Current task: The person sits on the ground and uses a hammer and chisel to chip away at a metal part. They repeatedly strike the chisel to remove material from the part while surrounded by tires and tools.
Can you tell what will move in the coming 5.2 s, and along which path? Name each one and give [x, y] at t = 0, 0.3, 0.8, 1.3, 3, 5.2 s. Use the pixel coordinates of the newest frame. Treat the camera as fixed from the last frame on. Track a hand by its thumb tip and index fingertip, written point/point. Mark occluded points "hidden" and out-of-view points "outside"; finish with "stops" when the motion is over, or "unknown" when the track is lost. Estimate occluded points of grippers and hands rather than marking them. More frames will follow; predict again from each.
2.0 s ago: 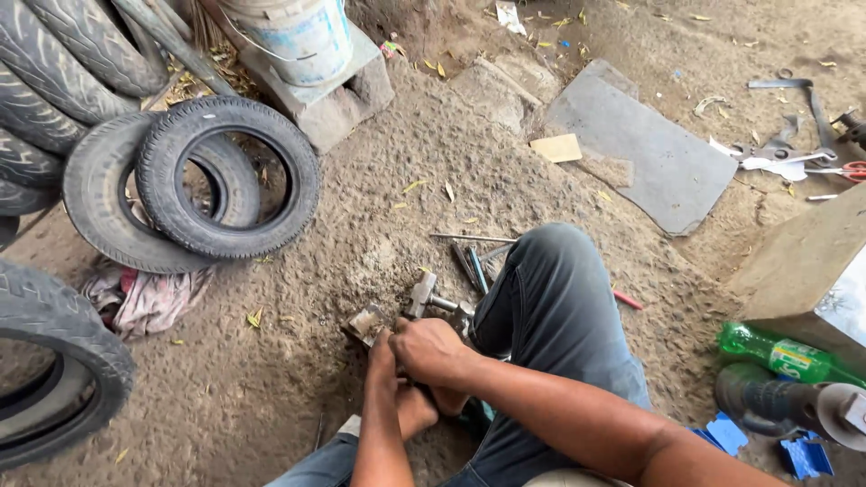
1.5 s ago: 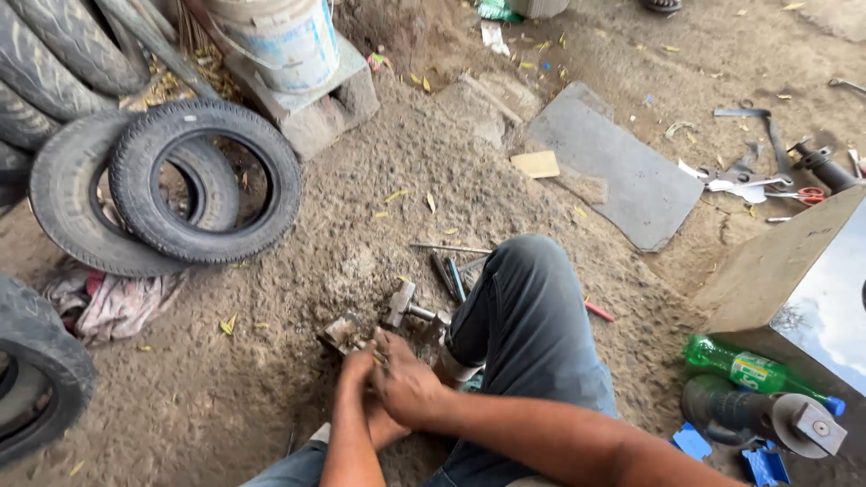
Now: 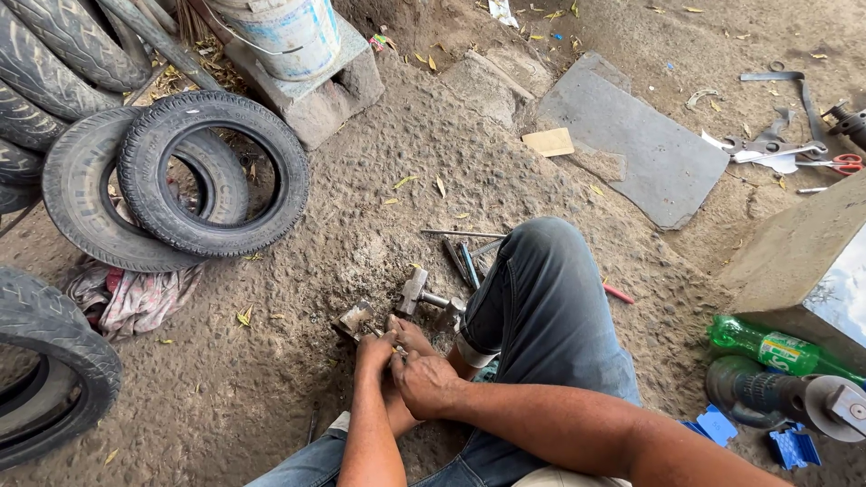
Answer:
yellow-shafted screwdriver with green handle: [402, 353] [400, 352] [403, 348] hidden [408, 343] [390, 321]
left hand: [393, 332]/[385, 342] [393, 333]/[385, 344] [397, 332]/[389, 340] [395, 319]/[400, 330] [383, 305]/[384, 313] [377, 302]/[373, 310]
right hand: [418, 388]/[406, 353] [411, 387]/[403, 353] [408, 364]/[398, 334] [411, 360]/[415, 352] [404, 353]/[395, 330] [394, 342]/[388, 323]

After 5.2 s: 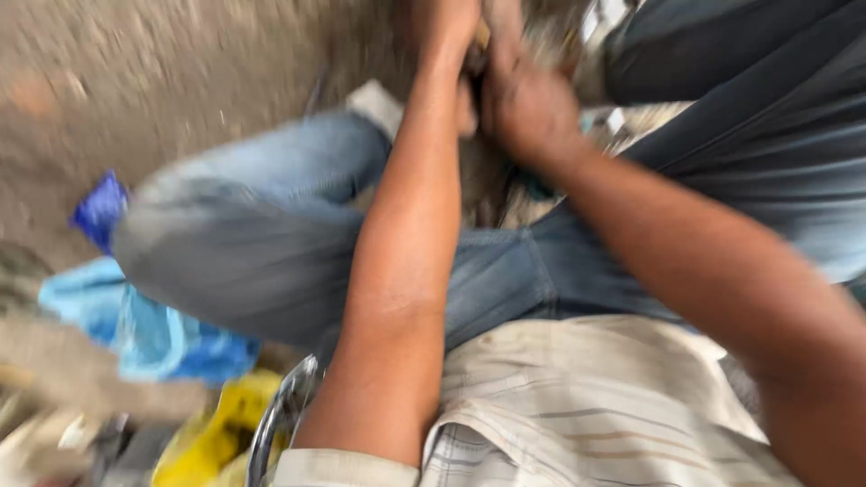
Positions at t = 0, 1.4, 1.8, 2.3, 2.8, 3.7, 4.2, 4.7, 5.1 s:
yellow-shafted screwdriver with green handle: [480, 38] hidden hidden [528, 60] [508, 88] [470, 91] [472, 78] hidden hidden
left hand: outside/[452, 3] [481, 40]/[469, 65] [472, 42]/[480, 64] [490, 11]/[480, 24] [488, 46]/[466, 54] [455, 16]/[447, 47] [460, 24]/[450, 56] [465, 41]/[457, 61] [477, 57]/[475, 81]
right hand: [486, 82]/[491, 46] [505, 132]/[508, 89] [508, 141]/[513, 110] [529, 86]/[534, 67] [485, 121]/[483, 99] [477, 106]/[477, 85] [479, 122]/[478, 102] [482, 126]/[482, 93] [494, 142]/[506, 95]

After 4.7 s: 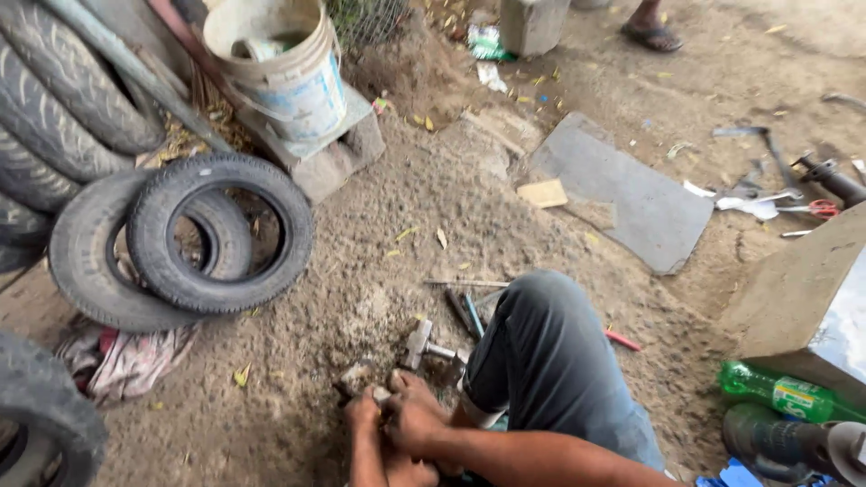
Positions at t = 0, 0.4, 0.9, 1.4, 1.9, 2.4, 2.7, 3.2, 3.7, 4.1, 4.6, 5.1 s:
yellow-shafted screwdriver with green handle: hidden hidden hidden [391, 397] [387, 388] [394, 395] [397, 399] [404, 406] [388, 399] [389, 401] [390, 403] [367, 393]
left hand: [371, 380]/[373, 394] [380, 385]/[388, 400] [387, 385]/[395, 397] [391, 383]/[394, 394] [401, 381]/[404, 397] [402, 363]/[401, 372] [401, 362]/[406, 380] [398, 381]/[400, 397] [383, 381]/[384, 399] [431, 313]/[418, 312] [370, 389]/[358, 384] [335, 351]/[318, 344]
right hand: [391, 428]/[384, 406] [397, 433]/[395, 400] [396, 393]/[393, 374] [398, 403]/[397, 391] [430, 443]/[416, 409] [418, 431]/[421, 412] [412, 425]/[409, 401] [416, 441]/[407, 412] [409, 429]/[399, 403] [426, 452]/[403, 410] [407, 419]/[398, 391] [393, 426]/[382, 381]

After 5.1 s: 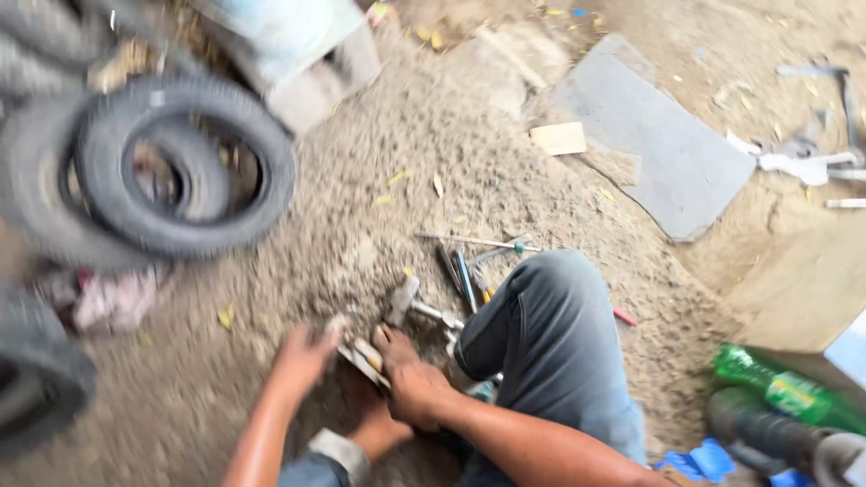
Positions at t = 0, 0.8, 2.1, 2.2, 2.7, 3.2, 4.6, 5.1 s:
yellow-shafted screwdriver with green handle: [375, 364] [404, 351] hidden hidden hidden [410, 365] [390, 344] [379, 340]
left hand: [344, 320]/[326, 310] [304, 377]/[285, 360] [306, 381]/[287, 357] [308, 380]/[290, 357] [308, 385]/[291, 365] [306, 385]/[282, 362] [299, 369]/[282, 345] [299, 364]/[282, 338]
right hand: [399, 399]/[390, 352] [426, 377]/[409, 328] [416, 377]/[412, 364] [414, 375]/[410, 356] [426, 391]/[408, 339] [448, 391]/[438, 376] [420, 365]/[414, 351] [395, 366]/[389, 325]

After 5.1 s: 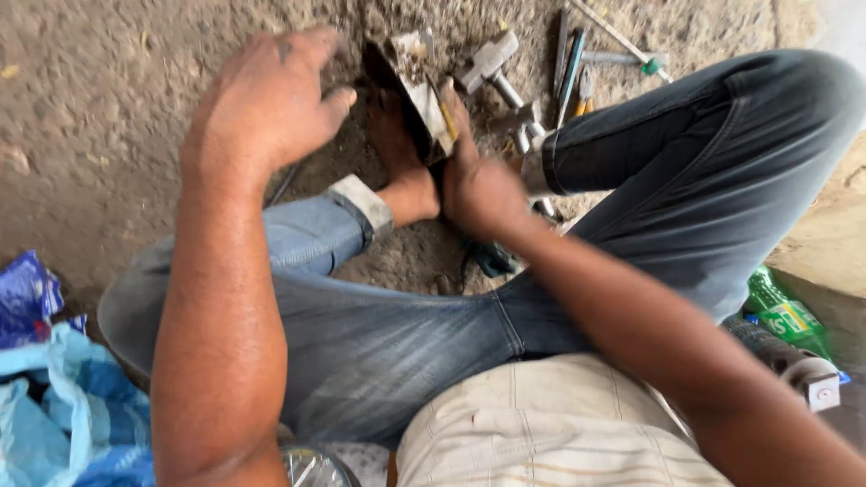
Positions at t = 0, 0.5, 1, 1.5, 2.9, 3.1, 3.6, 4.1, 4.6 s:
yellow-shafted screwdriver with green handle: [448, 124] [467, 124] [452, 135] [428, 146] [416, 122] [408, 130] [406, 128] [386, 134] [376, 126]
left hand: [348, 103]/[331, 48] [351, 114]/[333, 65] [392, 134]/[374, 89] [434, 201]/[438, 156] [405, 156]/[404, 133] [393, 160]/[386, 141] [392, 158]/[389, 136] [373, 159]/[367, 134] [367, 159]/[358, 140]
right hand: [453, 168]/[471, 111] [472, 158]/[479, 128] [453, 177]/[483, 98] [415, 142]/[431, 136] [427, 248]/[429, 221] [431, 245]/[435, 218] [432, 243]/[435, 216] [433, 244]/[437, 216] [433, 251]/[437, 221]

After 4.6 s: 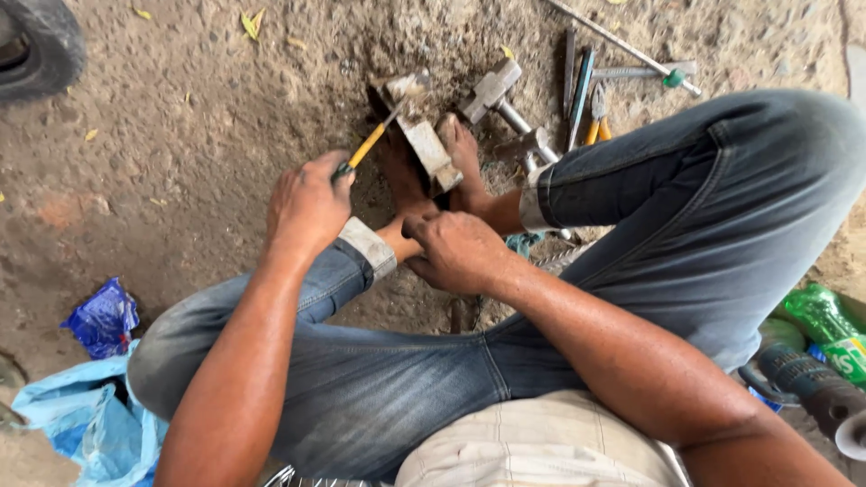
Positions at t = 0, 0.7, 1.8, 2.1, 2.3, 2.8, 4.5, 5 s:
yellow-shafted screwdriver with green handle: [364, 149] [404, 161] [396, 161] [392, 154] [409, 158] [408, 151] [472, 168] [462, 163]
left hand: [353, 180]/[349, 162] [387, 180]/[383, 163] [384, 176]/[384, 161] [388, 172]/[386, 153] [387, 179]/[388, 164] [393, 168]/[392, 162] unknown
right hand: [414, 268]/[420, 239] [411, 285]/[420, 256] [421, 288]/[422, 260] [424, 279]/[426, 255] [426, 264]/[431, 258] [429, 266]/[428, 236] [477, 192]/[497, 198] [464, 178]/[482, 179]

